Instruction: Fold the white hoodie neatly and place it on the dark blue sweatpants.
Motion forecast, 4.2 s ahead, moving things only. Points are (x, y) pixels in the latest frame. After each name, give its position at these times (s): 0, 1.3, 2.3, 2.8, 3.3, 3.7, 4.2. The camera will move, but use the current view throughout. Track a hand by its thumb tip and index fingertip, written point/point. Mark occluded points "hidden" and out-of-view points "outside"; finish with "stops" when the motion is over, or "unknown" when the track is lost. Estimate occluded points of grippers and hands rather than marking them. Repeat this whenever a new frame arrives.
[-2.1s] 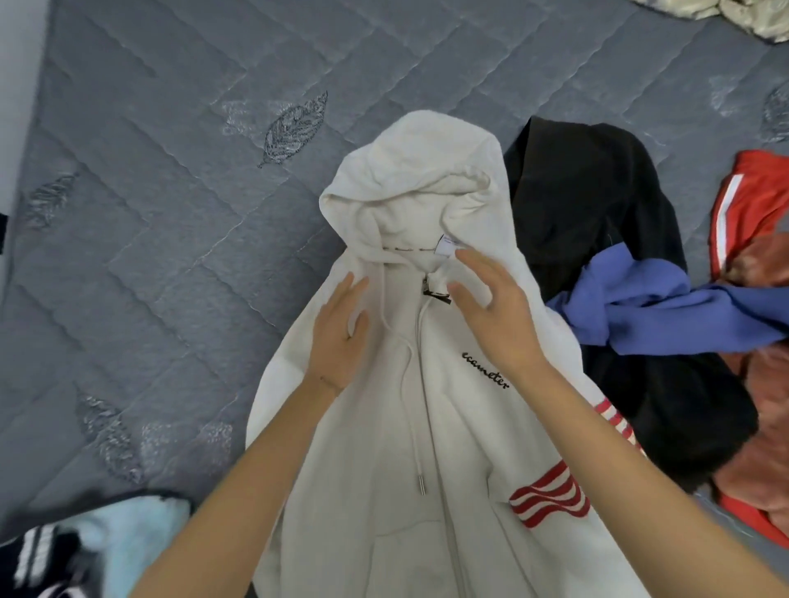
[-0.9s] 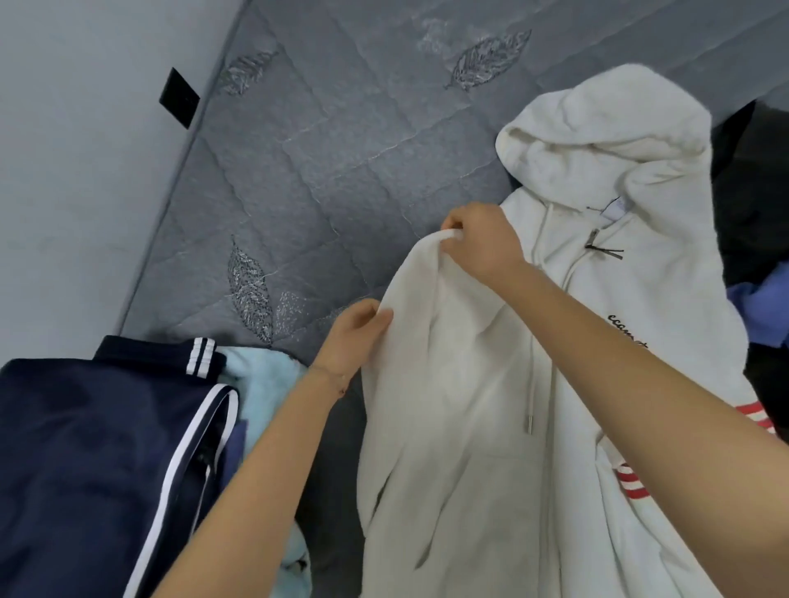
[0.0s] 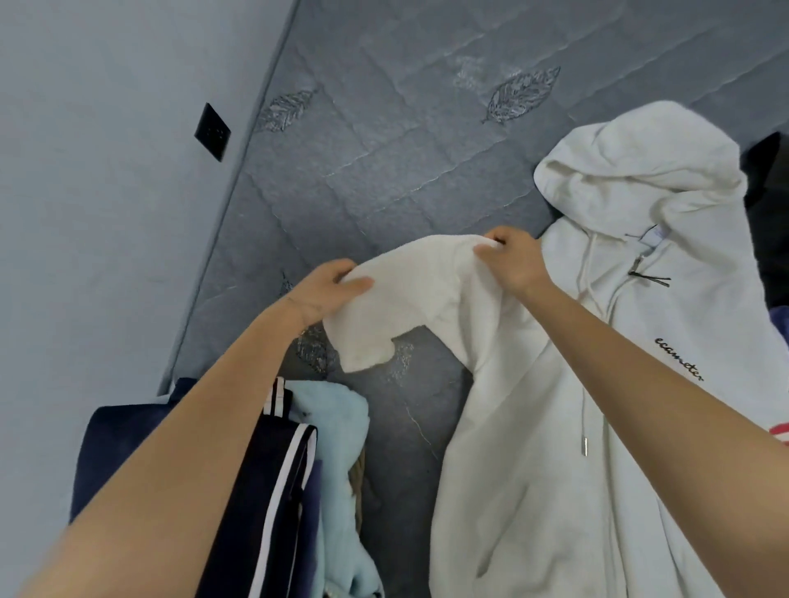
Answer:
white hoodie with red stripes: (604, 382) (619, 396) (661, 424) outside outside outside outside
left hand: (371, 279)/(365, 287) (456, 301)/(448, 255) outside outside outside outside outside
right hand: (479, 246)/(476, 250) (491, 336)/(504, 298) outside outside outside outside outside

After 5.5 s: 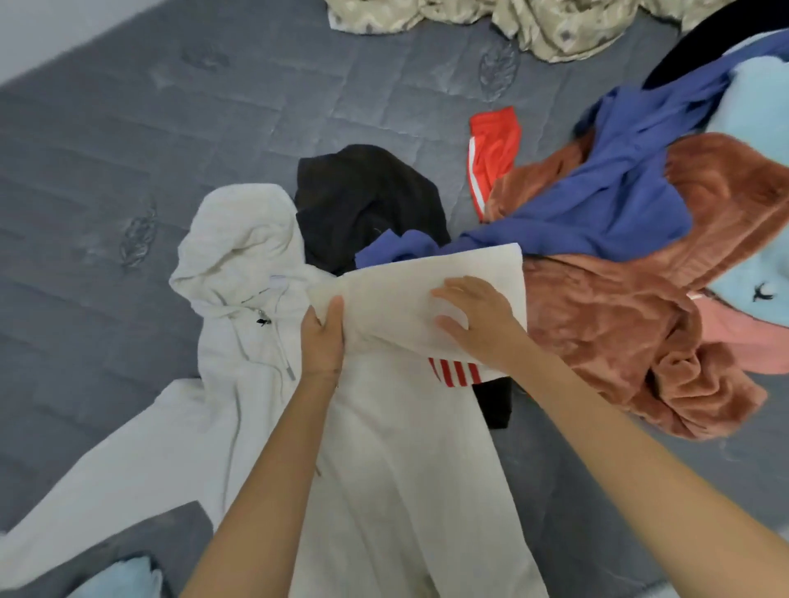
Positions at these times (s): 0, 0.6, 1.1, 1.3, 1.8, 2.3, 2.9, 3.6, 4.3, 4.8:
white hoodie with red stripes: (333, 419) (318, 427) (305, 438) (291, 450) (230, 470) (208, 466) (155, 491) (174, 493) (289, 462) (321, 431)
left hand: (339, 297)/(338, 292) (220, 415)/(219, 428) (233, 440)/(224, 407) (197, 450)/(184, 416) (46, 494)/(30, 462) outside outside outside (271, 399)/(282, 374) (298, 415)/(280, 382)
right hand: (435, 316)/(436, 296) (356, 373)/(348, 336) (298, 417)/(297, 376) (253, 448)/(246, 404) (109, 483)/(101, 437) (143, 447)/(128, 409) (105, 439)/(108, 428) (57, 503)/(74, 462) (262, 386)/(265, 388) (393, 329)/(397, 341)

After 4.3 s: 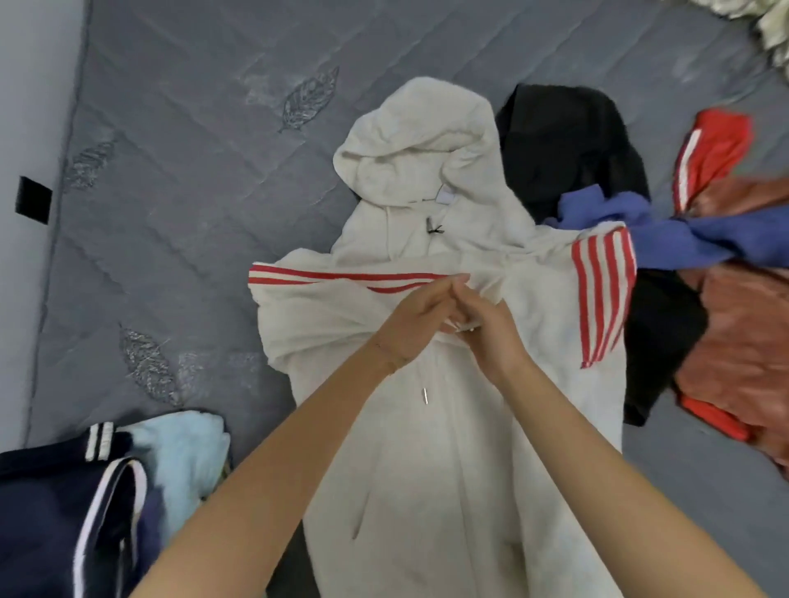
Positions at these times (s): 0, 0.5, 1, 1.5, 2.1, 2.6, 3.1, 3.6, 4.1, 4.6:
white hoodie with red stripes: (450, 370) (458, 358) (459, 388) (456, 411) (466, 439) (474, 445) (460, 385) (446, 315) (458, 281) (449, 285)
left hand: (453, 300)/(469, 280) (429, 335)/(424, 295) (434, 410)/(422, 361) (406, 562)/(391, 512) outside outside (318, 454)/(331, 473) (264, 296)/(270, 302) (318, 262)/(303, 244) (358, 275)/(343, 254)
right hand: (456, 281)/(444, 287) (574, 283)/(582, 294) (494, 410)/(515, 359) (510, 553)/(536, 493) outside/(624, 557) (647, 581)/(631, 576) (553, 427)/(551, 415) (605, 259)/(610, 255) (580, 224)/(604, 211) (511, 225)/(531, 212)

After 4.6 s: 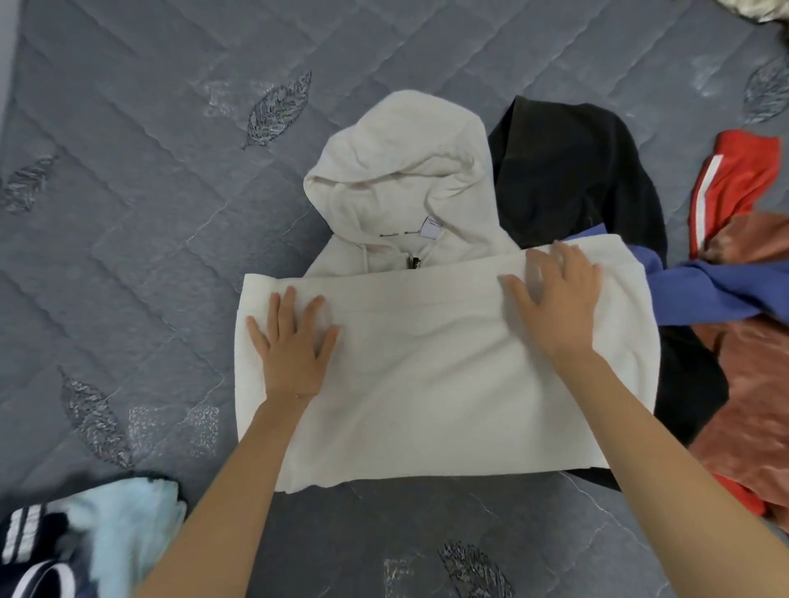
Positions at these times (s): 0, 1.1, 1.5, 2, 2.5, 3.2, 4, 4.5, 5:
white hoodie with red stripes: (438, 339) (434, 320) (437, 326) (435, 339) (427, 346) (441, 389) (437, 378) (413, 394) (299, 397)
left hand: (334, 325)/(317, 297) (332, 190)/(327, 187) (300, 219)/(320, 206) (356, 189)/(329, 182) (305, 209)/(297, 210) (354, 388)/(364, 362) (463, 429)/(451, 369) (422, 388)/(427, 356) (220, 412)/(291, 387)
right hand: (510, 274)/(533, 256) (472, 168)/(479, 154) (483, 204)/(470, 203) (445, 165)/(450, 181) (481, 198)/(504, 197) (484, 418)/(471, 388) (580, 376)/(611, 350) (522, 359)/(549, 312) (237, 393)/(243, 348)

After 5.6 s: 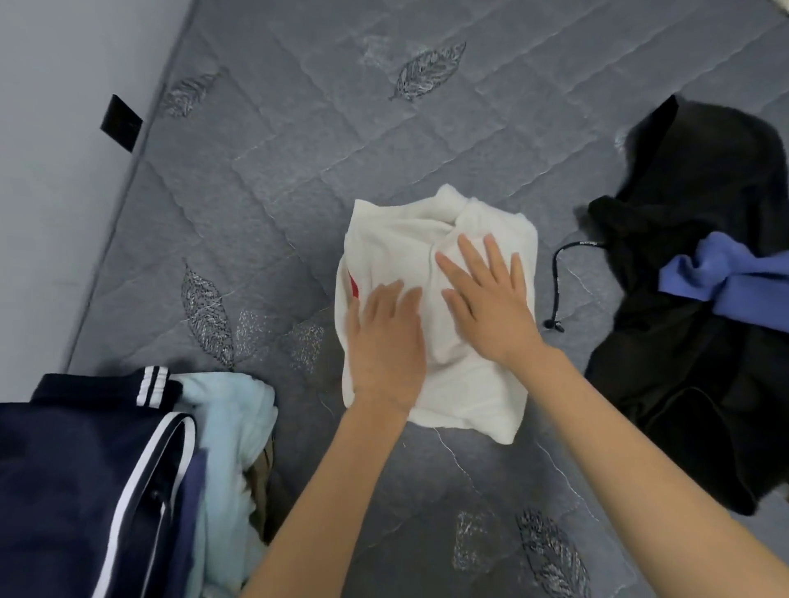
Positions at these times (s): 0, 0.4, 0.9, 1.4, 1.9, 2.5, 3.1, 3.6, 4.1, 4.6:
white hoodie with red stripes: (436, 314) (430, 321) (429, 325) (425, 324) (419, 328) (436, 395) (447, 462) (193, 563) (89, 526) (118, 508)
left hand: (411, 314)/(415, 288) (379, 335)/(362, 304) (368, 271)/(365, 282) (327, 271)/(327, 269) (436, 320)/(420, 282) (394, 402)/(355, 401) (366, 507)/(346, 477) outside outside outside
right hand: (448, 289)/(440, 256) (440, 255)/(451, 209) (466, 216)/(470, 225) (442, 205)/(444, 198) (444, 235)/(463, 222) (513, 389)/(540, 359) (619, 520)/(531, 461) outside/(261, 579) (80, 568)/(91, 568) (103, 552)/(171, 525)

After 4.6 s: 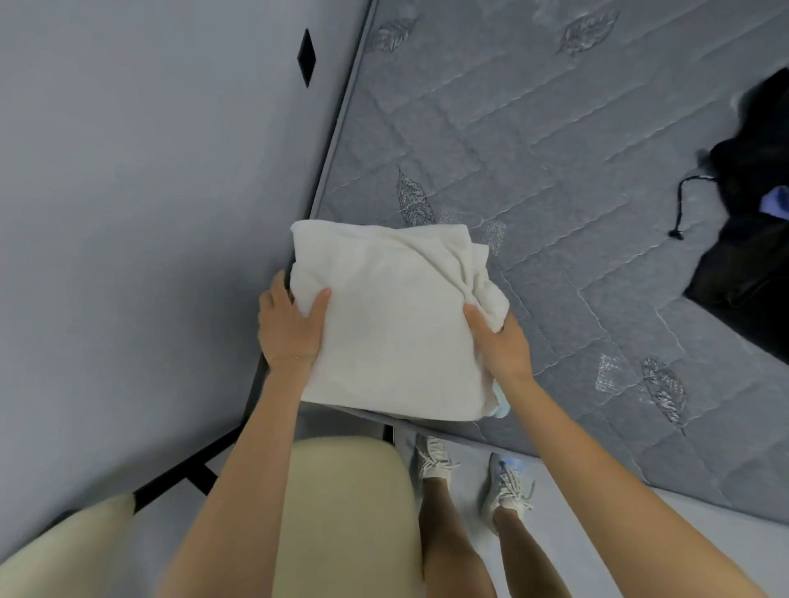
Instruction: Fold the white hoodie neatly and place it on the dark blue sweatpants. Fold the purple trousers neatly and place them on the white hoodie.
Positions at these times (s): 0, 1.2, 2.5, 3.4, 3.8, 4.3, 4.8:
white hoodie with red stripes: (392, 321) (341, 307) stops
purple trousers: (775, 202) (775, 202) (775, 202) outside outside outside outside
left hand: (328, 289)/(286, 276) outside outside outside outside outside outside
right hand: (466, 304)/(477, 307) outside outside outside outside outside outside

